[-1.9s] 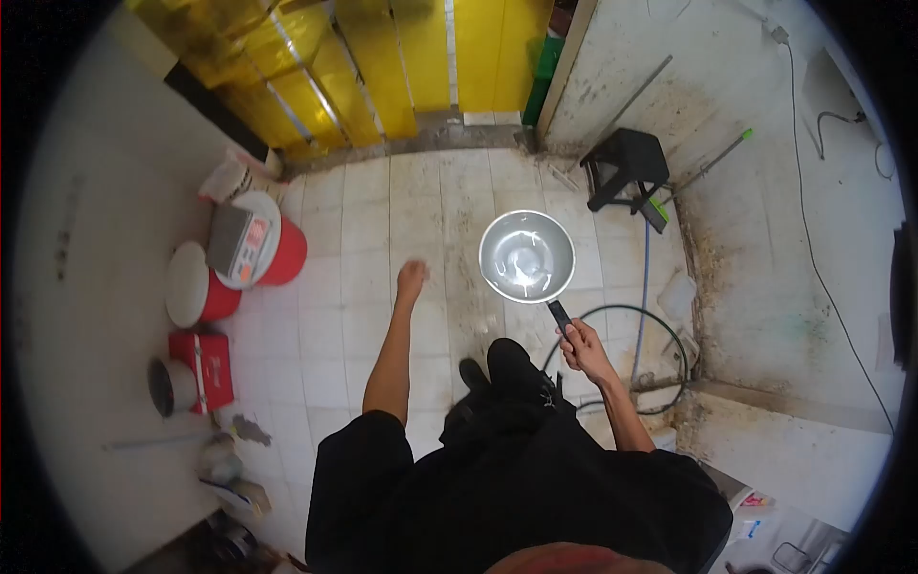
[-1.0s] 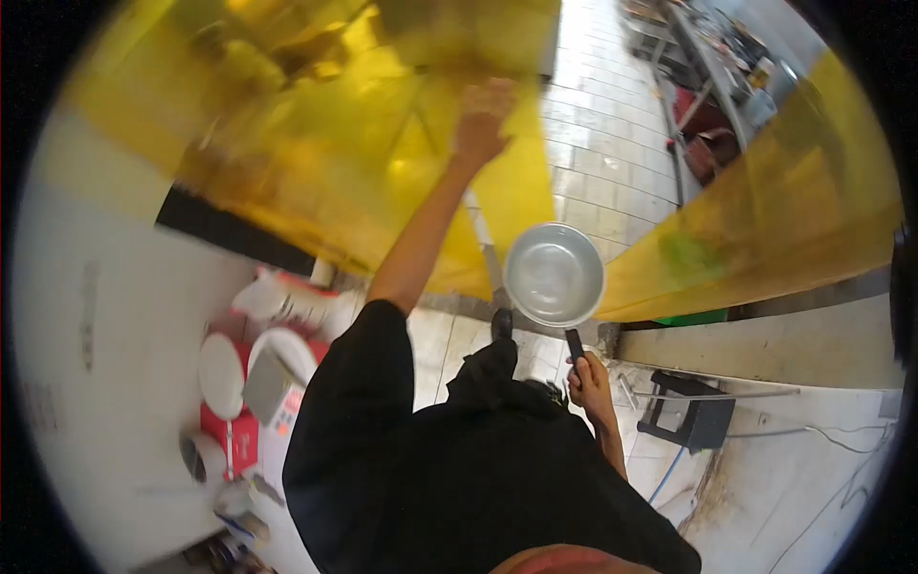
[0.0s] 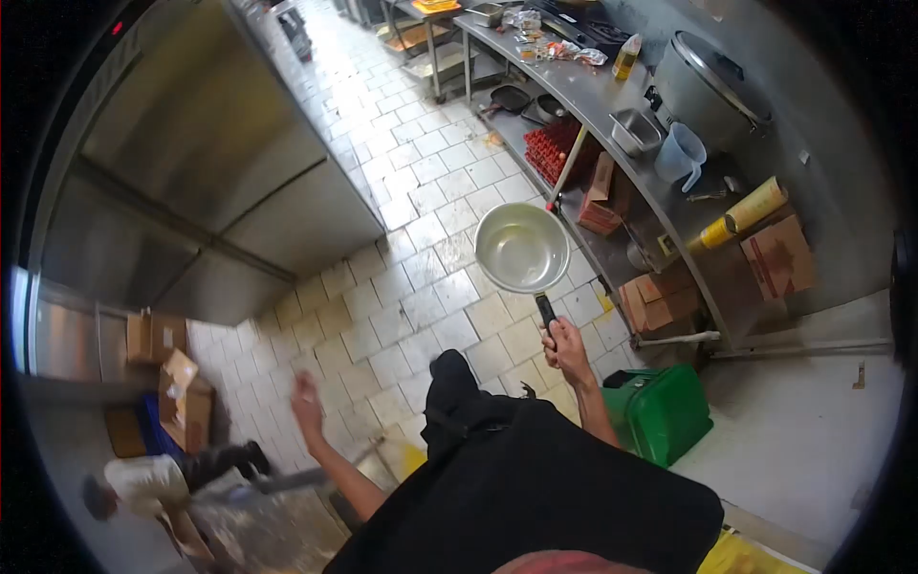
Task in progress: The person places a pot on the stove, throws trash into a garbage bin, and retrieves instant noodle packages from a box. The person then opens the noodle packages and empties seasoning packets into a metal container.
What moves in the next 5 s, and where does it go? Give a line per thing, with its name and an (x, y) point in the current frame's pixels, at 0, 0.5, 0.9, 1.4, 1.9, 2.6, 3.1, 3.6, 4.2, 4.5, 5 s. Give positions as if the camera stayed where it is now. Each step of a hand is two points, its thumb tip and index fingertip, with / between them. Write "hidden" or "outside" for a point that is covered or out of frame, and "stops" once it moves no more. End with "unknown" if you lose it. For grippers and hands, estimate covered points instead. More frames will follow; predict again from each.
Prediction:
small metal pot with black handle: (522, 248) (522, 59) (553, 18) (589, 5) (603, 7) stops
left hand: (309, 381)/(304, 373) (406, 146)/(404, 145) (437, 88)/(436, 91) (420, 106)/(419, 112) (451, 44)/(451, 50) (455, 54)/(453, 62) (450, 72)/(451, 80) (460, 61)/(458, 70) stops
right hand: (554, 321)/(543, 329) (529, 101)/(521, 105) (554, 43)/(547, 45) (585, 21)/(580, 22) (599, 21)/(595, 22) (602, 23)/(598, 25) (581, 44)/(584, 52) (582, 40)/(581, 38) (583, 43)/(583, 44) stops

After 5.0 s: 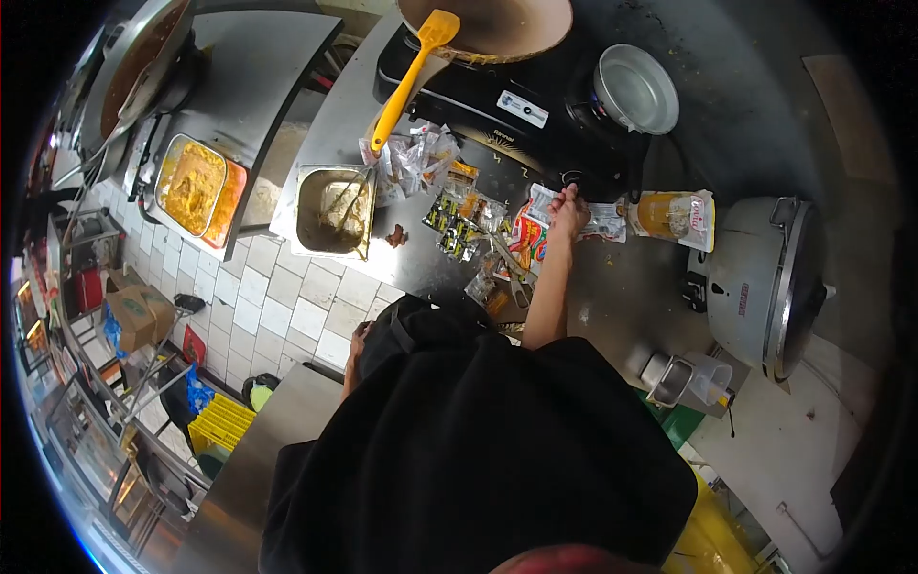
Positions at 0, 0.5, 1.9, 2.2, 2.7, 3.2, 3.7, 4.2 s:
bunch of crumpled noodle wrappers: (416, 156) (416, 156) (416, 155) (430, 159) (606, 246) (656, 308) (679, 352) (517, 263)
kitchen scissors: (511, 270) (511, 270) (511, 270) (511, 270) (511, 270) (531, 275) (602, 316) (608, 318)
left hand: (373, 321)/(375, 322) (371, 321)/(373, 322) (358, 325)/(361, 323) (377, 320)/(375, 310) (469, 295)/(479, 283) (528, 308)/(549, 283) (602, 350)/(626, 339) (509, 301)/(511, 285)
right hand: (573, 183)/(564, 190) (625, 178)/(630, 183) (395, 178)/(400, 140) (438, 175)/(423, 146) (597, 257)/(632, 245) (650, 316)/(682, 312) (676, 362)/(703, 361) (545, 281)/(544, 253)

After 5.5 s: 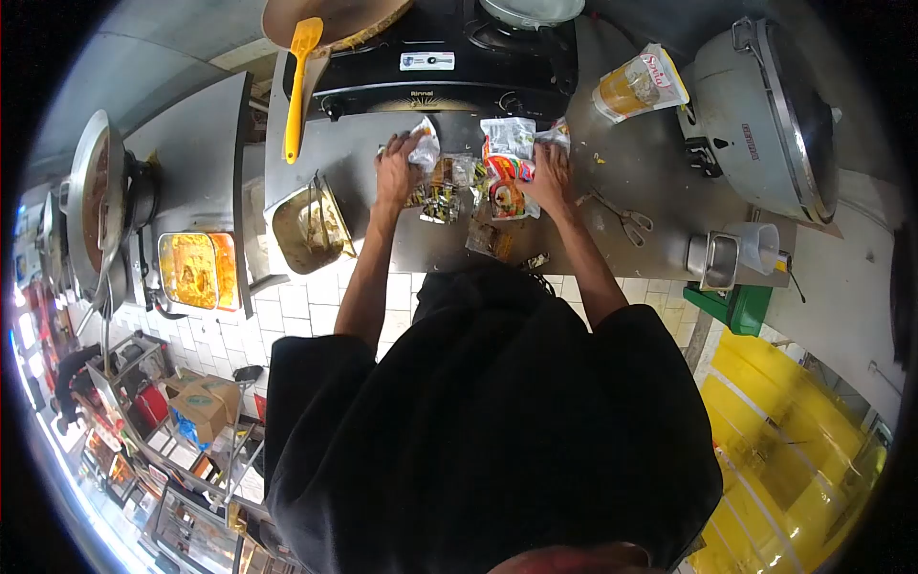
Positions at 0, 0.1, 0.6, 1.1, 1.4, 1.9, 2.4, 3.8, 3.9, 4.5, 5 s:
bunch of crumpled noodle wrappers: (419, 146) (417, 150) (457, 168) (464, 166) (473, 182) (474, 170) (372, 157) (421, 196) (459, 202) (699, 298) (749, 301)
red and white noodle wrapper: (506, 161) (503, 161) (476, 147) (481, 158) (481, 182) hidden hidden hidden hidden hidden hidden
white and silver noodle wrapper: (552, 139) (549, 142) (517, 150) (491, 168) hidden hidden hidden hidden hidden hidden hidden
pile of empty seasoning sachets: (445, 189) (446, 191) (473, 204) (483, 213) (482, 209) (466, 200) (407, 186) (438, 239) (466, 247) (665, 318) (726, 314)
clear sachet with orange seasoning: (491, 238) (491, 238) (491, 238) (491, 238) (491, 238) (491, 238) (492, 241) (567, 235) (600, 262) (681, 377) (717, 384)
left hand: (410, 166)/(421, 131) (415, 174)/(416, 139) (464, 194)/(447, 154) (496, 217)/(472, 156) (484, 204)/(481, 164) (472, 184)/(463, 157) (395, 164)/(382, 150) (427, 217)/(430, 200) (462, 223)/(468, 207) (678, 288)/(690, 303) (744, 297)/(744, 299)
right hand: (517, 179)/(536, 143) (517, 179)/(534, 144) (490, 181)/(492, 145) (487, 181)/(484, 158) (485, 187)/(488, 185) (560, 213)/(568, 200) (504, 254)/(527, 239) (572, 244)/(584, 217) (605, 275)/(619, 251) (687, 386)/(687, 381) (726, 386)/(723, 383)

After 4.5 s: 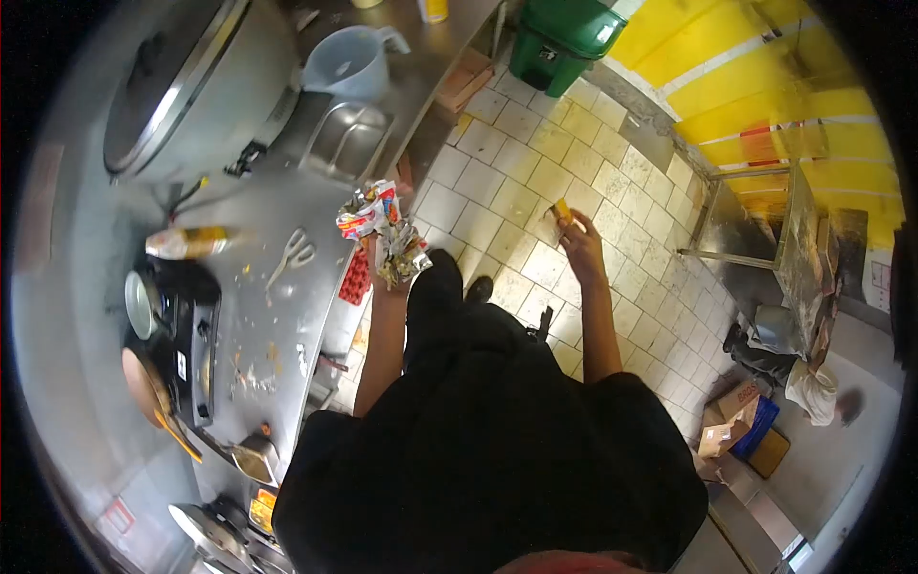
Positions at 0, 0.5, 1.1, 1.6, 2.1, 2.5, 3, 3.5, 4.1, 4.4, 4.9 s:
bunch of crumpled noodle wrappers: (370, 212) (511, 44) outside (559, 2) (563, 14) hidden hidden hidden hidden hidden hidden
pile of empty seasoning sachets: (403, 254) (527, 77) (553, 17) hidden hidden hidden hidden hidden hidden hidden hidden
clear sachet with orange seasoning: (559, 214) (645, 121) (598, 31) (580, 21) hidden hidden hidden hidden hidden hidden hidden
left hand: (360, 231)/(387, 215) (502, 52)/(514, 49) (545, 10)/(541, 9) (571, 12)/(533, 3) (526, 163)/(526, 168) (509, 303)/(512, 302) (494, 397)/(501, 390) (422, 488)/(419, 470) (271, 496)/(272, 483) stops
right hand: (565, 222)/(568, 210) (649, 121)/(646, 120) (603, 31)/(602, 33) (583, 29)/(589, 27) (574, 89)/(577, 89) (495, 232)/(494, 232) (342, 430)/(344, 422) (336, 475)/(336, 467) (264, 472)/(262, 460) (255, 457)/(254, 453) (273, 406)/(285, 403)

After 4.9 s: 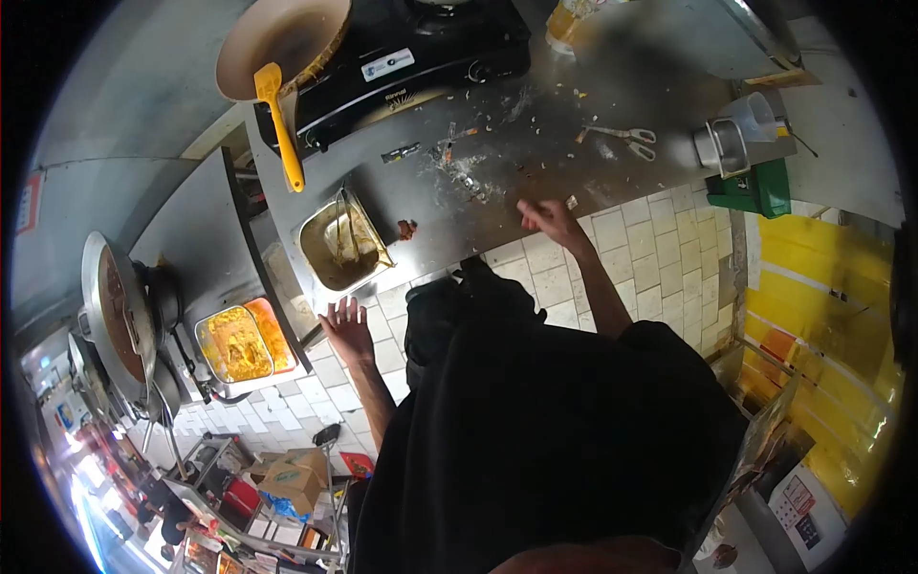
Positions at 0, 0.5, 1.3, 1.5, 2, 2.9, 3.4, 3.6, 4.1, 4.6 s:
cardboard noodle box: (615, 144) (615, 144) (615, 144) (615, 144) (615, 144) (595, 135) (633, 148) (631, 145) (672, 158) (672, 158)
stack of instant noodle packages: hidden hidden hidden hidden hidden hidden (620, 139) (620, 141) (662, 142) (709, 242)
left hand: (319, 316)/(334, 299) (452, 345)/(454, 348) (603, 278)/(594, 277) (653, 201)/(649, 194) (592, 135)/(589, 125) (582, 122)/(581, 106) (620, 143)/(621, 123) (617, 146)/(624, 126) (666, 157)/(655, 136) (714, 234)/(710, 223)
right hand: (523, 211)/(526, 220) (559, 336)/(561, 336) (625, 361)/(616, 361) (652, 352)/(643, 350) (631, 348)/(621, 351) (619, 335)/(609, 340) (668, 315)/(660, 315) (677, 289)/(669, 289) (692, 242)/(686, 239) (708, 256)/(698, 248)

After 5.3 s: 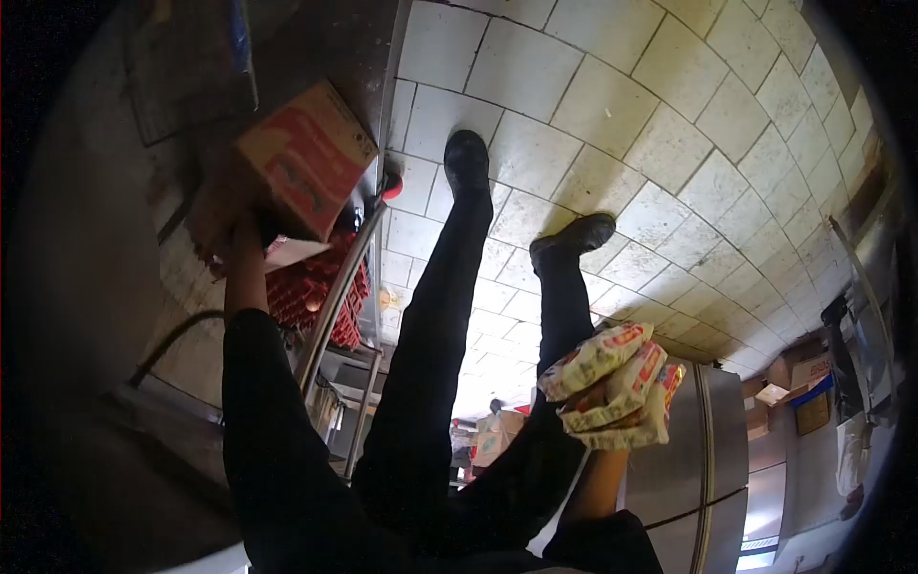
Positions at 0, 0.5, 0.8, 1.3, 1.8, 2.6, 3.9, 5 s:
cardboard noodle box: (287, 169) (289, 188) (292, 204) (292, 204) (292, 204) hidden hidden hidden
stack of instant noodle packages: hidden hidden hidden hidden (385, 539) (199, 489) outside outside
single instant noodle package: hidden hidden hidden (503, 382) (410, 573) (365, 534) (311, 532) (308, 548)
small piece of fried food: hidden hidden hidden hidden (318, 482) (318, 482) outside hidden
left hand: (252, 201)/(230, 193) (243, 211)/(223, 210) (222, 222)/(204, 227) (489, 398)/(444, 371) outside/(406, 565) (366, 533)/(370, 532) (307, 528)/(308, 526) (300, 544)/(299, 541)

